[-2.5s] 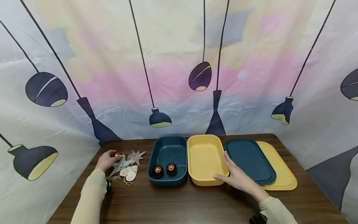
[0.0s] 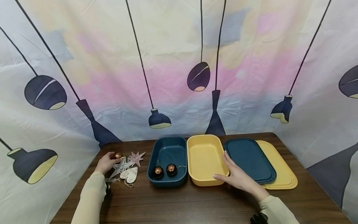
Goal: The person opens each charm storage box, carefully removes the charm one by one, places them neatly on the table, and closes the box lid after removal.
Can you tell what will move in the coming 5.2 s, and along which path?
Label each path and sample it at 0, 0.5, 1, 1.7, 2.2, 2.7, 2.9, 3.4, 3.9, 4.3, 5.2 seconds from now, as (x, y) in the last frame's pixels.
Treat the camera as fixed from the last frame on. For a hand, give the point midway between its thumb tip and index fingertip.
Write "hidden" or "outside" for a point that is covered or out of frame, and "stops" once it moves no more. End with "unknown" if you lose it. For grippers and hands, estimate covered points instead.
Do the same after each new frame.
left hand: (111, 156) (110, 155) (112, 150) (127, 142) (140, 142) (150, 146) (155, 148) (162, 153) (164, 161) (164, 166) (160, 173)

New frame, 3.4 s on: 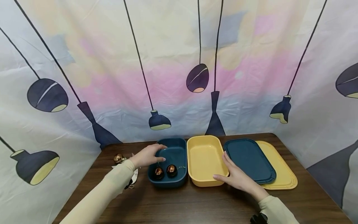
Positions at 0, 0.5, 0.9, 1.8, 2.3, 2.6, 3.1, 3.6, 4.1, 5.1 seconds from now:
shiny copper ball ornament: (159, 172) (159, 172) (159, 172) (160, 171) (161, 171) (162, 170) (163, 165) (162, 151) (159, 146) (115, 142)
left hand: (162, 154) (164, 161) (164, 167) (160, 174) (159, 176) (160, 175) (162, 169) (161, 152) (157, 145) (111, 141)

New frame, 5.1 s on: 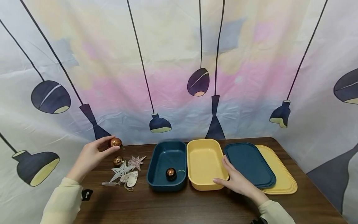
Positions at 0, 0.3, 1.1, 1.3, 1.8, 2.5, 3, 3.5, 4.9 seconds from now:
shiny copper ball ornament: (116, 143) (109, 149) (103, 166) (103, 170) (104, 178) (106, 182) stops
left hand: (112, 142) (104, 147) (99, 164) (99, 169) (100, 178) (104, 180) (104, 181) (104, 181) (124, 155)

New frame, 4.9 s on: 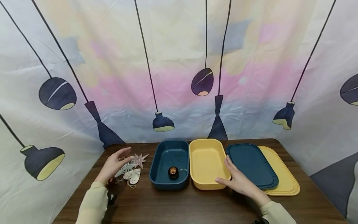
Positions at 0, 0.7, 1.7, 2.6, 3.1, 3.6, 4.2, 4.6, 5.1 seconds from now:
shiny copper ball ornament: (173, 172) (173, 172) (173, 172) (172, 171) (173, 170) (169, 162) (150, 153) (138, 151) (137, 154)
left hand: (127, 152) (156, 152) (170, 168) (172, 174) (172, 172) (167, 162) (148, 153) (136, 150) (135, 153)

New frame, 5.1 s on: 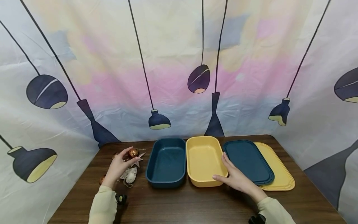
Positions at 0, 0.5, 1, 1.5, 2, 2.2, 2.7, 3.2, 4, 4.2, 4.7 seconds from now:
shiny copper ball ornament: (133, 153) (138, 161) (139, 166) stops
left hand: (131, 152) (135, 161) (136, 167) (137, 169) (137, 168) (137, 168) (136, 166) (135, 157) (182, 135) (199, 136) (231, 143)

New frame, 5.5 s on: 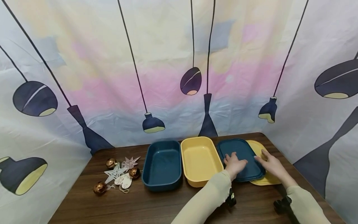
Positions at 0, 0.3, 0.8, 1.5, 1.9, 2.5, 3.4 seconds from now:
dark teal box lid: (240, 160) (237, 159) (239, 158) (244, 159) (253, 154) (252, 138) hidden
left hand: (238, 157) (232, 156) (229, 155) (234, 158) (237, 152) (224, 136) unknown
right hand: (256, 153) (253, 156) (249, 157) (258, 154) (268, 147) (272, 132) unknown

